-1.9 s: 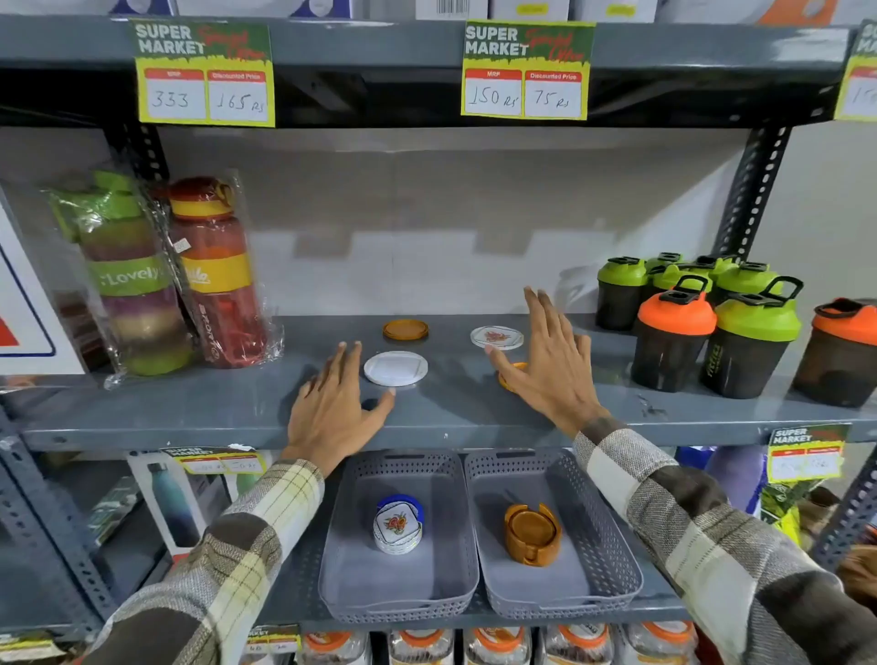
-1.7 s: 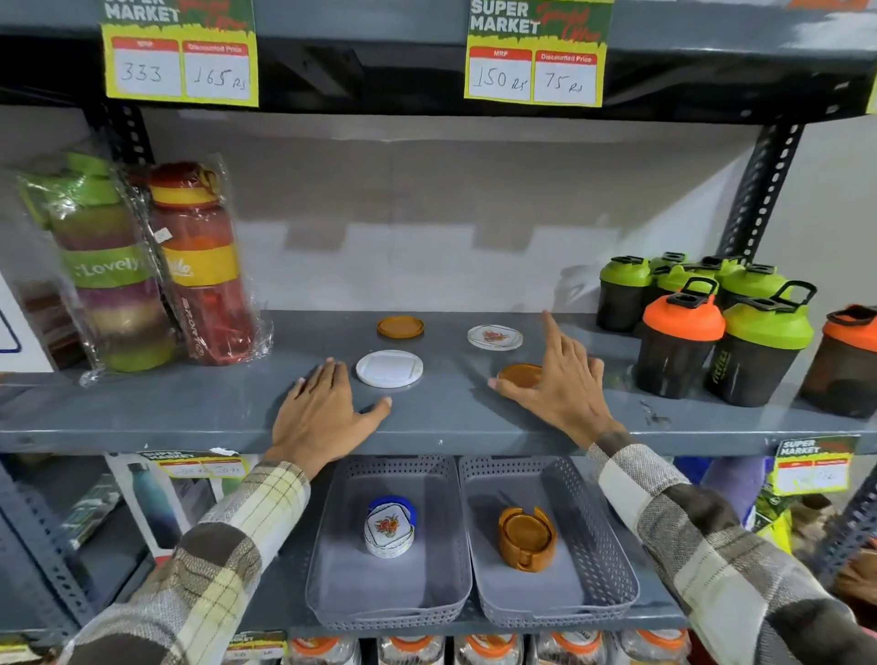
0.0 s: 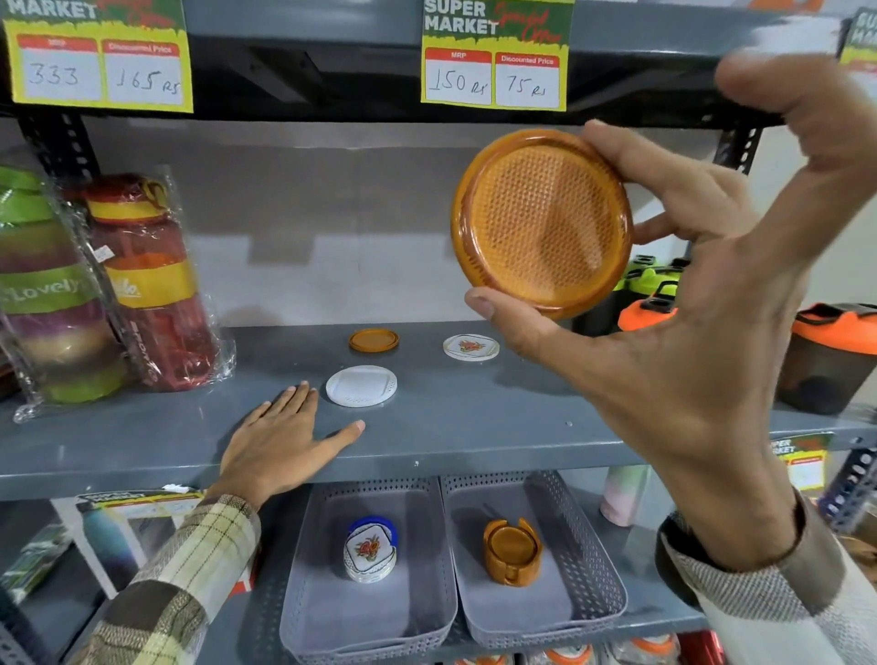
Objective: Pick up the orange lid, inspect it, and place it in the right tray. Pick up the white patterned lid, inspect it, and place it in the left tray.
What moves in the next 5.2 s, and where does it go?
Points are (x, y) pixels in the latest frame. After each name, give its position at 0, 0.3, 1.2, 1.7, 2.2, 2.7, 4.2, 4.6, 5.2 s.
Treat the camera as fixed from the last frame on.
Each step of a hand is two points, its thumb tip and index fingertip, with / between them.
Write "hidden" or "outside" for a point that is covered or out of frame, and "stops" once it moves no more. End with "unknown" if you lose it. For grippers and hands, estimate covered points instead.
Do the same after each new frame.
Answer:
orange round lid: hidden (505, 304) (489, 536) (509, 539) stops
white floral patterned lid: (471, 348) (471, 348) (471, 348) (471, 348) (471, 348) (471, 348) (450, 302) (440, 310) (406, 335)

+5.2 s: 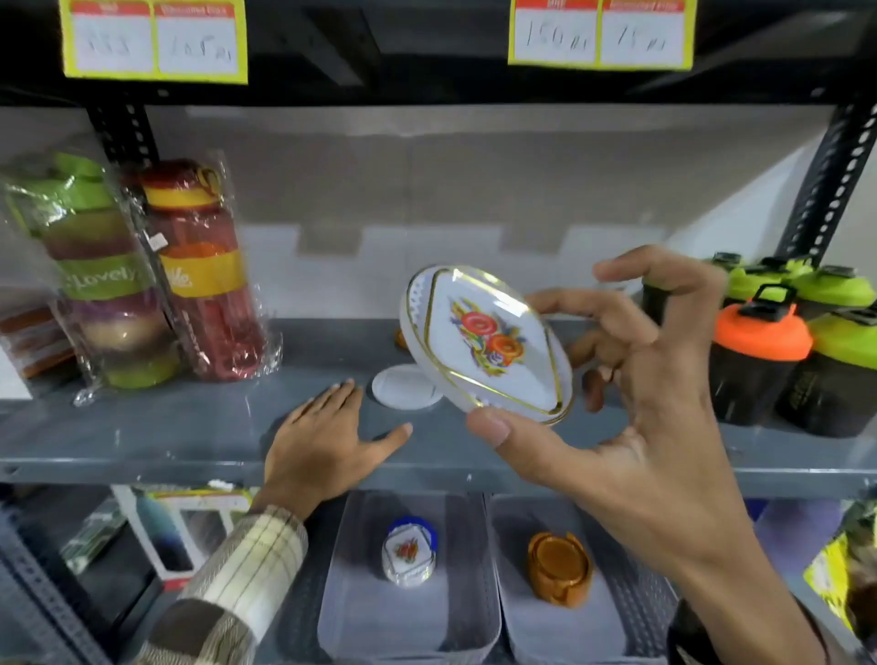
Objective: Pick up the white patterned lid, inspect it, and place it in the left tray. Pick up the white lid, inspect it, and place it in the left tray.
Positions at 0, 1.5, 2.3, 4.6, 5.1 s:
white floral patterned lid: (486, 344) (401, 556) (403, 546) stops
right hand: (432, 453)/(516, 336) (385, 585)/(414, 556) (381, 582)/(409, 519) unknown

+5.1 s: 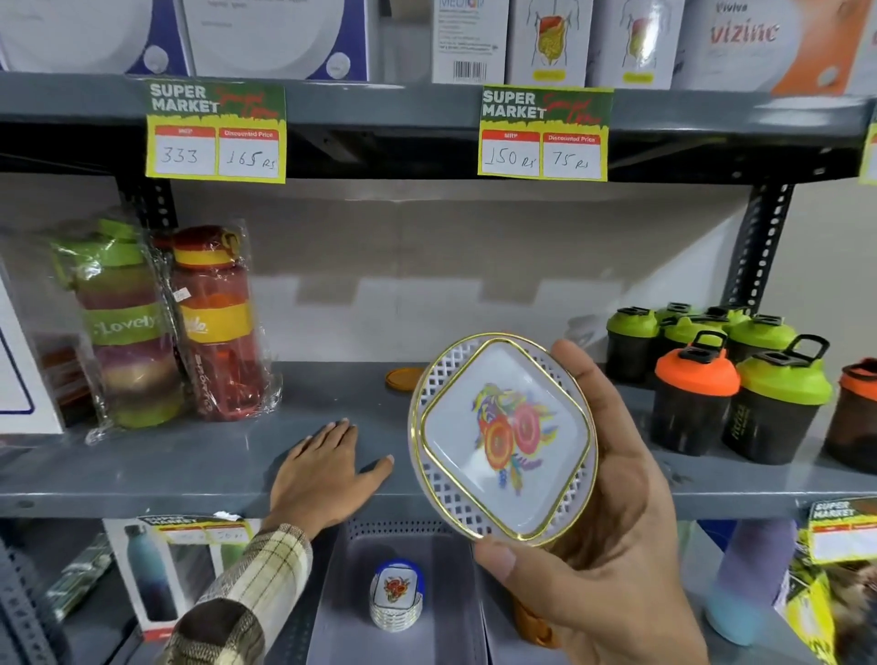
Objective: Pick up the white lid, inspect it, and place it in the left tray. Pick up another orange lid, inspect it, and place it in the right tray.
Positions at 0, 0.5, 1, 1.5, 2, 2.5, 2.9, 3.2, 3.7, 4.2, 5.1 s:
white lid with floral face: hidden (478, 470) (428, 605) (398, 626) (391, 603) (388, 599) (384, 595) (386, 591) (391, 586) (390, 586) (399, 584)

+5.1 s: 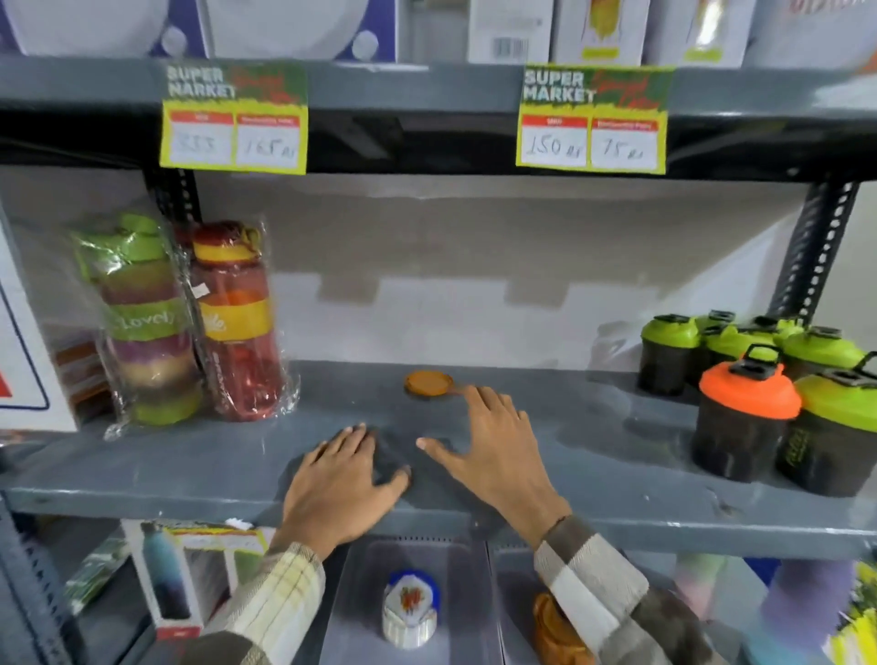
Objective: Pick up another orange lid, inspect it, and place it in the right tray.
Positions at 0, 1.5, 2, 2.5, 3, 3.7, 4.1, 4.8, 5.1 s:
orange round lid: (429, 384) (466, 316) (546, 340) (542, 416) (515, 635) (567, 610) stops
left hand: (408, 462)/(373, 416) (406, 454)/(373, 399) (406, 458)/(373, 410) (405, 461)/(370, 414) (406, 463)/(371, 421) stops
right hand: (418, 437)/(450, 389) (432, 397)/(534, 289) (579, 359)/(537, 349) (609, 419)/(519, 419) (552, 632)/(540, 640) (583, 618)/(590, 629) (582, 623)/(591, 627) (549, 646)/(564, 580) (563, 662)/(555, 569)

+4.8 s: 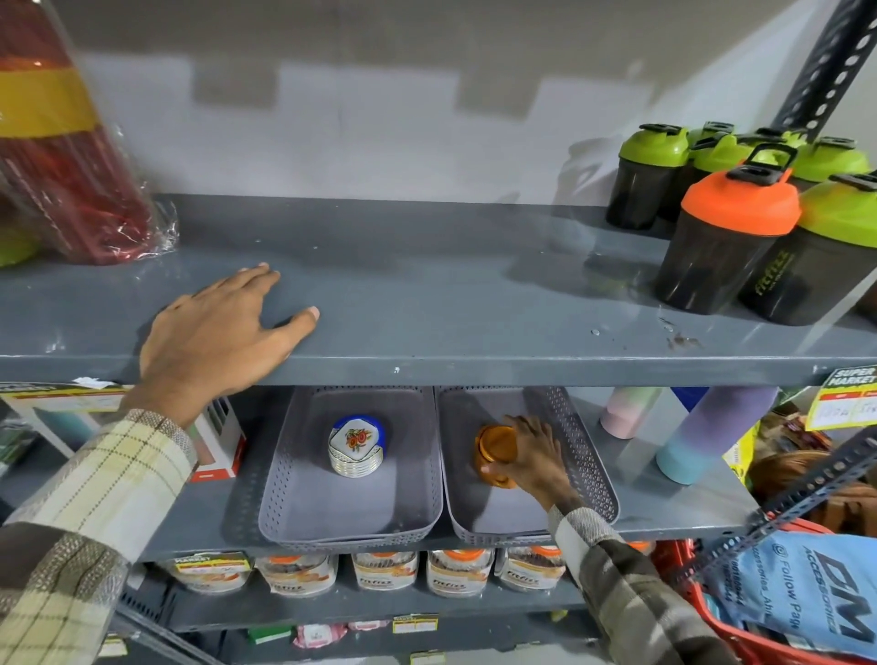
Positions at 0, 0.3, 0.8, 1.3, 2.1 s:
orange round lid: (500, 444) (501, 445) (498, 444) (479, 445) (479, 445)
right hand: (487, 473)/(506, 418) (499, 483)/(499, 410) (498, 483)/(499, 432) (422, 462)/(419, 389) (345, 478)/(345, 412)

